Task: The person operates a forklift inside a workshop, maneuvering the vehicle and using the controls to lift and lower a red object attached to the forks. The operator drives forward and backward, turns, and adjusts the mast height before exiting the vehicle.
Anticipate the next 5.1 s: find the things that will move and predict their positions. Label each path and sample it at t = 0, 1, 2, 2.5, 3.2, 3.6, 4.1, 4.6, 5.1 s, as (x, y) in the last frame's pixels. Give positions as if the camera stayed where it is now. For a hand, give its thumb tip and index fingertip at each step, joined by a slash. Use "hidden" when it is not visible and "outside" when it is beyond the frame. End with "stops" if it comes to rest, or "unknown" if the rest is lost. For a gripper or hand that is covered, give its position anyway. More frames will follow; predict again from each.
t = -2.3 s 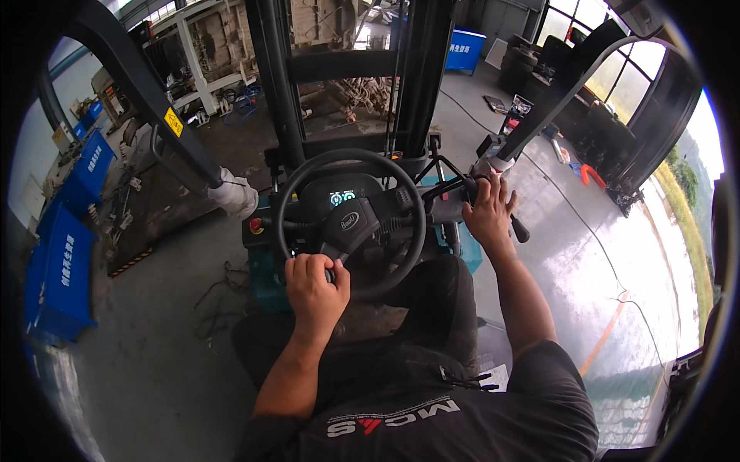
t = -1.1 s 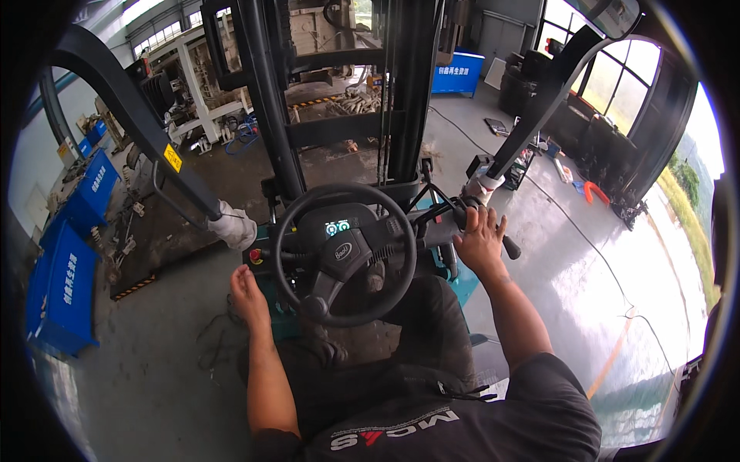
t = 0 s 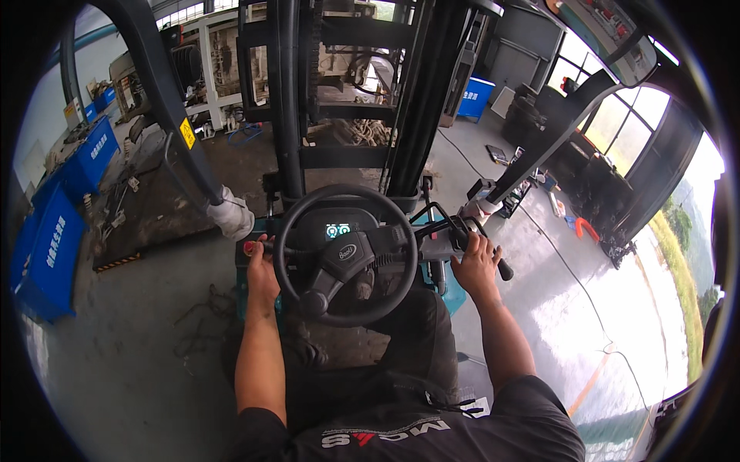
black steering wheel with knob: (346, 254) (346, 254) (345, 256) (344, 257) (327, 253) (319, 249) stops
black lift control lever: (453, 229) (458, 253) (459, 252) (459, 252) (453, 253) (454, 251) stops
left hand: (255, 243)/(264, 236) (247, 262)/(261, 257) (300, 256)/(294, 253) (393, 199)/(387, 193) (319, 193)/(313, 188) (373, 314)/(371, 309) (292, 310)/(290, 304) (295, 313)/(291, 307) (299, 314)/(293, 309)
right hand: (453, 260)/(470, 234) (453, 281)/(471, 258) (453, 280)/(473, 258) (452, 279)/(472, 257) (448, 282)/(468, 258) (449, 283)/(470, 257) (453, 283)/(473, 257) stops

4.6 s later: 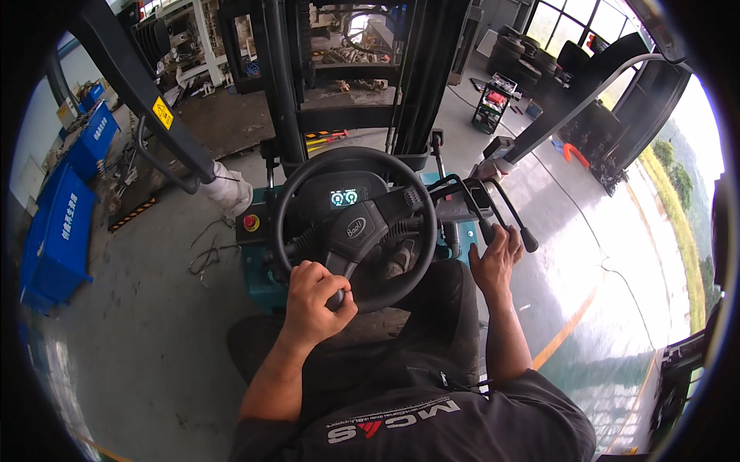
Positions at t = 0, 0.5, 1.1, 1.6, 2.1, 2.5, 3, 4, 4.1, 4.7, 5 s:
black steering wheel with knob: (355, 229) (355, 230) (308, 213) (328, 216) (369, 222) (432, 192) (429, 184) (406, 168) (403, 171) (389, 159) (370, 162)
black lift control lever: (481, 219) (482, 219) hidden hidden (482, 181) (496, 161) (479, 131) (466, 128) (465, 128) (452, 142) (435, 131)
left hand: (347, 294)/(345, 291) (351, 295)/(347, 292) (238, 185)/(237, 181) (285, 253)/(280, 248) (471, 186)/(464, 188) (493, 255)/(489, 236) (491, 234)/(483, 216) (482, 162)/(480, 138) (476, 148)/(471, 128) (337, 152)/(330, 153) (341, 112)/(335, 110)
right hand: (476, 249)/(496, 225) (477, 247)/(497, 224) (441, 226)/(451, 204) (447, 212)/(454, 195) (484, 215)/(500, 188) (498, 192)/(509, 167) (483, 153)/(490, 134) (469, 140)/(477, 119) (469, 140)/(477, 119) (459, 167)/(465, 143) (439, 149)/(444, 131)

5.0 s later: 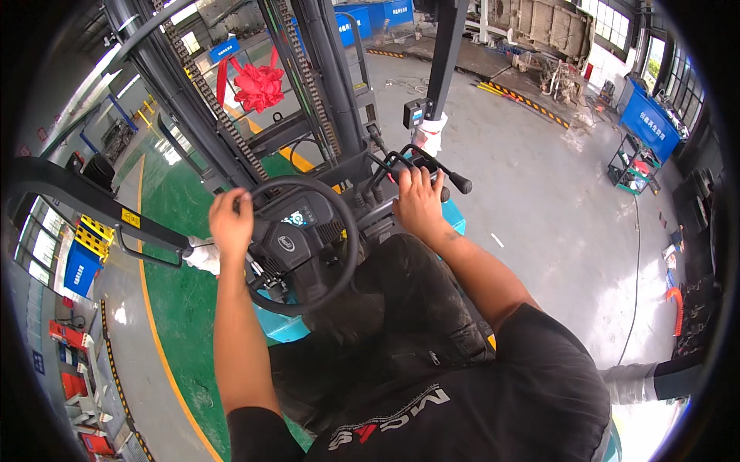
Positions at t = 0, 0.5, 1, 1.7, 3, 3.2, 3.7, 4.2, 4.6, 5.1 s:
black steering wheel with knob: (289, 245) (313, 242) (303, 240) (305, 243) (307, 248) (307, 248) (307, 248) (296, 249) stops
black lift control lever: (391, 172) (415, 166) (406, 158) (415, 189) (414, 190) (418, 189) (414, 190) stops
left hand: (247, 197)/(244, 194) (366, 176)/(361, 176) (352, 185)/(347, 185) (360, 188)/(354, 188) (252, 287)/(254, 279) (246, 279)/(233, 268) (240, 267)/(230, 253) (362, 263)/(336, 226) (364, 249)/(348, 236) (292, 300)/(283, 288)
right hand: (397, 196)/(403, 171) (420, 191)/(427, 167) (401, 189)/(411, 163) (420, 216)/(427, 188) (425, 222)/(429, 195) (425, 222)/(429, 194) (426, 222)/(429, 194) (419, 224)/(424, 197) stops

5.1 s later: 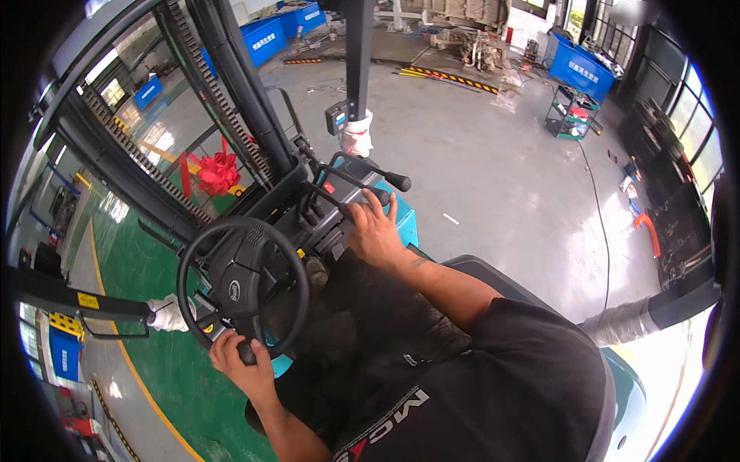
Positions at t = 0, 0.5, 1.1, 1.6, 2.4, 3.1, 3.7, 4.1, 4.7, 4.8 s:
black steering wheel with knob: (243, 290) (252, 285) (246, 287) (246, 287) (235, 294) (220, 300) (215, 285) (228, 258) stops
black lift control lever: (340, 207) (342, 204) (337, 195) (342, 202) (334, 213) (302, 250) (284, 266) (288, 250) (295, 245) (301, 250)
left hand: (250, 347)/(236, 338) (197, 322)/(193, 318) (266, 336)/(261, 331) (264, 338)/(258, 335) (243, 346)/(236, 342) (220, 260)/(212, 256) (221, 327)/(218, 327) (191, 243)/(188, 243) (214, 306)/(212, 308) (229, 309)/(225, 311)
right hand: (354, 235)/(351, 206) (358, 233)/(355, 202) (355, 218)/(349, 191) (359, 228)/(352, 198) (350, 238)/(344, 213) (319, 274)/(313, 254) (290, 284)/(290, 270) (297, 267)/(295, 256) (304, 267)/(303, 254) (308, 271)/(308, 258)

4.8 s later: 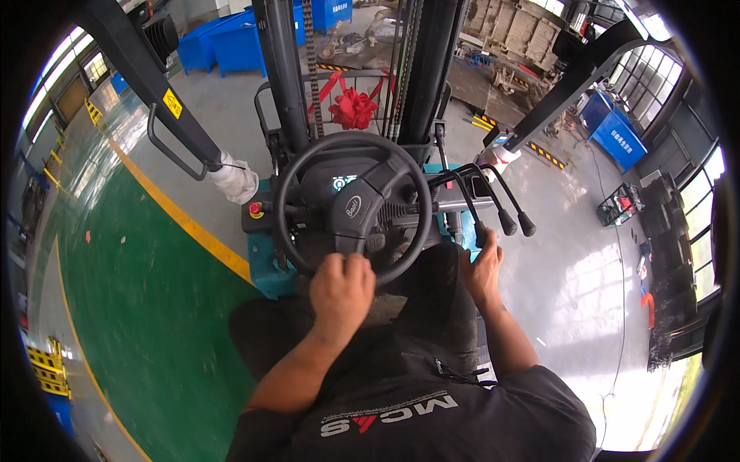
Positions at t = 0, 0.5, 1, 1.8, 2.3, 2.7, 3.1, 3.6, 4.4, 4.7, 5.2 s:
black steering wheel with knob: (353, 209) (359, 206) (370, 195) (374, 174) (361, 168) (365, 152) (364, 149) (368, 132) (367, 131) (363, 134) (359, 132)
black lift control lever: (476, 219) (478, 215) (477, 191) (463, 143) (457, 154) (456, 142) (458, 136) (453, 115) (453, 127) (455, 153) (448, 139)
black tilt control lever: (499, 209) (499, 209) (499, 209) (499, 209) (499, 209) (499, 209) (499, 209) (499, 209) (499, 209) (499, 209) (465, 139)
left hand: (366, 263)/(360, 263) (409, 147)/(404, 143) (323, 196)/(315, 194) (339, 196)/(336, 194) (313, 151)/(307, 148) (326, 112)/(322, 112) (434, 121)/(427, 120) (435, 160)/(428, 159) (416, 169)/(411, 166) (411, 173)/(406, 171) (404, 170)/(400, 168)
right hand: (469, 252)/(487, 229) (474, 246)/(488, 223) (472, 217)/(487, 194) (461, 161)/(470, 139) (456, 173)/(467, 151) (457, 168)/(467, 145) (459, 157)/(470, 135) (454, 133)/(462, 112) (461, 142)/(464, 128) (460, 168)/(465, 159) (455, 151)/(457, 144)

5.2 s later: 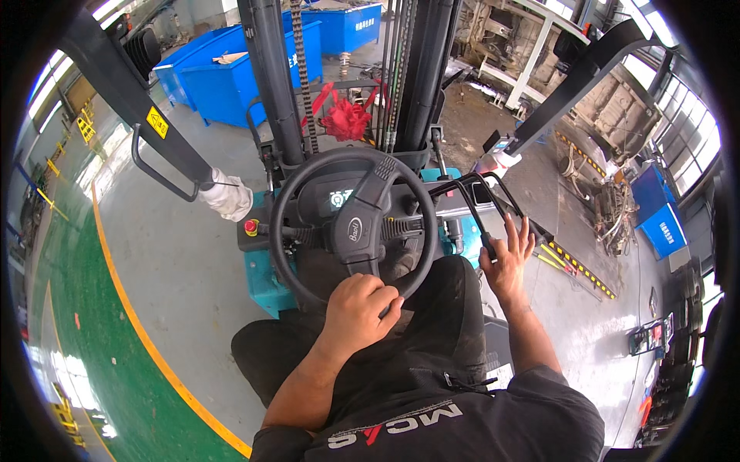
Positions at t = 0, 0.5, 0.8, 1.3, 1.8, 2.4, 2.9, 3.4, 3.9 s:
black steering wheel with knob: (353, 230) (347, 227) (344, 226) (343, 224) (342, 222) (341, 217) (340, 216) stops
black lift control lever: (482, 231) (474, 238) (471, 218) (467, 211) (467, 211) (467, 211) (467, 211) (461, 209) (461, 236)
black tilt control lever: (505, 216) (499, 218) (496, 214) (489, 236) (488, 226) (487, 232) (486, 228) (487, 207) (487, 205)
left hand: (397, 303)/(392, 300) (389, 296)/(383, 294) (382, 295)/(378, 293) unknown
right hand: (485, 253)/(490, 245) (476, 260)/(482, 250) (471, 243)/(480, 227) (464, 272)/(488, 248) (466, 256)/(489, 234) (466, 262)/(488, 243) (466, 258)/(487, 239) (466, 237)/(475, 213) (459, 262)/(470, 245)

